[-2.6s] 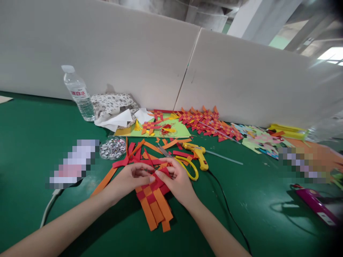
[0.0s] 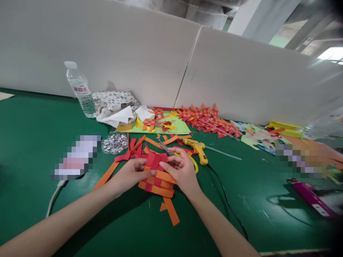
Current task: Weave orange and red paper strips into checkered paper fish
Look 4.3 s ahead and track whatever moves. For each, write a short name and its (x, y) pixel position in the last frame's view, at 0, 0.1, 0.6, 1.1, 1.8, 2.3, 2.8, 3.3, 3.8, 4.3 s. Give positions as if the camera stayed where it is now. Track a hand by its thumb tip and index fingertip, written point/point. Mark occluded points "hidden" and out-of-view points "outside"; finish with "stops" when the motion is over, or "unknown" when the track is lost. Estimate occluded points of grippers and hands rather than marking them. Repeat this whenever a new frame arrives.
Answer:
left hand: (158, 173)/(161, 168) (158, 171)/(161, 167) (156, 167)/(153, 170) (156, 166)/(154, 169) (157, 172)/(155, 170) (159, 175)/(157, 178) (159, 174)/(155, 177) (157, 170)/(158, 167) (156, 165)/(154, 166) (157, 168)/(155, 169)
right hand: (162, 162)/(168, 151) (162, 163)/(167, 152) (160, 164)/(167, 151) (161, 164)/(168, 151) (162, 163)/(168, 151) (160, 165)/(166, 152) (162, 164)/(168, 151) (159, 167)/(166, 151) stops

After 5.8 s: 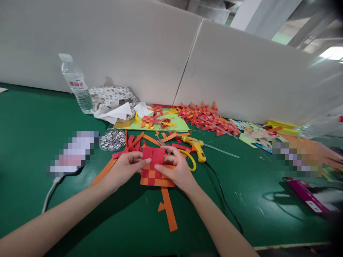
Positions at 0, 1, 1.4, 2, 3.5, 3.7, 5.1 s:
orange and red woven paper fish: (154, 168) (155, 167) (157, 157) (157, 159) (156, 183) (157, 181) (156, 176)
left hand: (153, 161)/(144, 167) (154, 169)/(151, 161) (146, 159)/(146, 156) (141, 158)/(153, 150) (155, 171)/(158, 169) (155, 169)/(155, 170) (155, 175)/(152, 175)
right hand: (156, 167)/(162, 150) (155, 166)/(161, 149) (167, 152)/(173, 146) (164, 155)/(169, 145) (158, 162)/(164, 151) (157, 162)/(163, 147) (158, 162)/(166, 146)

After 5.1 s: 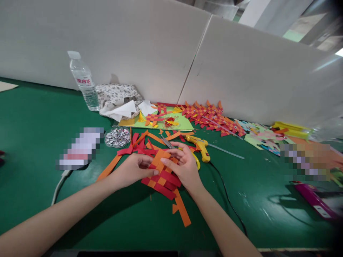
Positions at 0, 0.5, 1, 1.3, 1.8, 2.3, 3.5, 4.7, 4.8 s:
orange and red woven paper fish: (161, 173) (161, 165) (161, 165) (160, 165) (160, 166) (156, 158) (153, 166) (158, 169) (158, 170)
left hand: (160, 172)/(157, 173) (157, 163)/(155, 159) (158, 164)/(157, 159) (160, 168)/(162, 160) (160, 171)/(162, 161) (157, 162)/(156, 150) (157, 158)/(155, 154) (160, 164)/(163, 163) (160, 165)/(162, 164)
right hand: (163, 160)/(171, 145) (168, 154)/(171, 145) (168, 160)/(171, 143) (165, 160)/(169, 145) (164, 160)/(170, 147) (163, 160)/(168, 145) (159, 166)/(164, 148) (164, 159)/(171, 146) (164, 159)/(171, 146)

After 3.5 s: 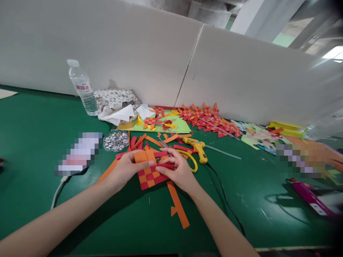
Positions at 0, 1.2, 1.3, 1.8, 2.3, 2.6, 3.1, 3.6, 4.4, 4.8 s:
orange and red woven paper fish: (151, 169) (156, 172) (156, 173) (156, 173) (153, 166) (151, 168) (151, 168) (153, 164) (151, 161) (150, 178)
left hand: (154, 161)/(152, 157) (157, 167)/(160, 165) (158, 167)/(160, 167) (158, 168)/(160, 168) (154, 162)/(155, 157) (155, 164)/(156, 161) (155, 163)/(156, 160) (159, 169)/(158, 158) (156, 165)/(155, 162) (145, 169)/(152, 174)
right hand: (157, 168)/(161, 151) (161, 162)/(168, 148) (161, 162)/(168, 149) (160, 163)/(167, 149) (161, 163)/(167, 148) (160, 164)/(165, 149) (160, 163)/(167, 148) (163, 160)/(170, 147) (159, 167)/(163, 152) (173, 164)/(167, 154)

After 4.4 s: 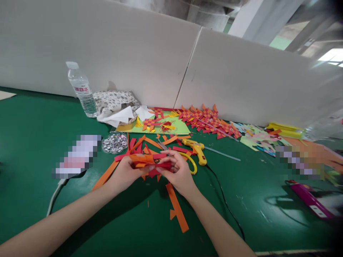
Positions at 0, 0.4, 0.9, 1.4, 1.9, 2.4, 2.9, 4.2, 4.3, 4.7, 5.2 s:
orange and red woven paper fish: (150, 163) (148, 180) (148, 177) (149, 176) (147, 161) (148, 162) (148, 164) (147, 161) (147, 161) (149, 163) (149, 166)
left hand: (155, 167)/(154, 164) (144, 172)/(151, 177) (145, 172)/(151, 178) (146, 172)/(151, 177) (152, 164)/(150, 155) (154, 162)/(153, 157) (153, 163)/(153, 158) (152, 163)/(151, 158) (152, 163)/(151, 158) (156, 166)/(154, 158) (153, 162)/(154, 157)
right hand: (158, 169)/(162, 154) (171, 167)/(165, 156) (156, 173)/(158, 159) (165, 167)/(167, 152) (157, 167)/(163, 152) (158, 167)/(163, 152) (160, 165)/(165, 151) (160, 165)/(167, 149) (159, 166)/(167, 149) (156, 168)/(163, 151) (156, 168)/(162, 152)

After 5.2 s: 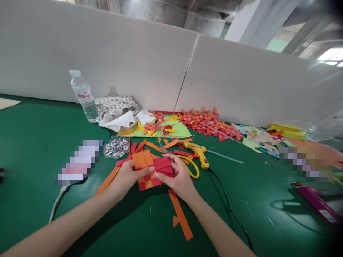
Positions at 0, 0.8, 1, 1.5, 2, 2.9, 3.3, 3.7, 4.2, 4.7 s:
orange and red woven paper fish: (150, 171) (152, 173) (151, 175) (153, 177) (160, 176) (164, 186) (163, 184) (163, 185) (160, 184) (159, 180)
left hand: (155, 167)/(155, 162) (156, 168)/(156, 163) (155, 167)/(156, 164) (158, 170)/(159, 166) (156, 171)/(153, 168) (158, 173)/(159, 172) (158, 173)/(158, 172) (158, 174)/(157, 172) (159, 176)/(158, 176) (158, 176)/(156, 176)
right hand: (157, 173)/(163, 157) (158, 171)/(164, 156) (159, 172)/(164, 157) (157, 174)/(163, 156) (161, 171)/(168, 153) (161, 170)/(167, 153) (161, 169)/(169, 151) (163, 169)/(169, 152) (160, 171)/(166, 154) (164, 168)/(170, 152)

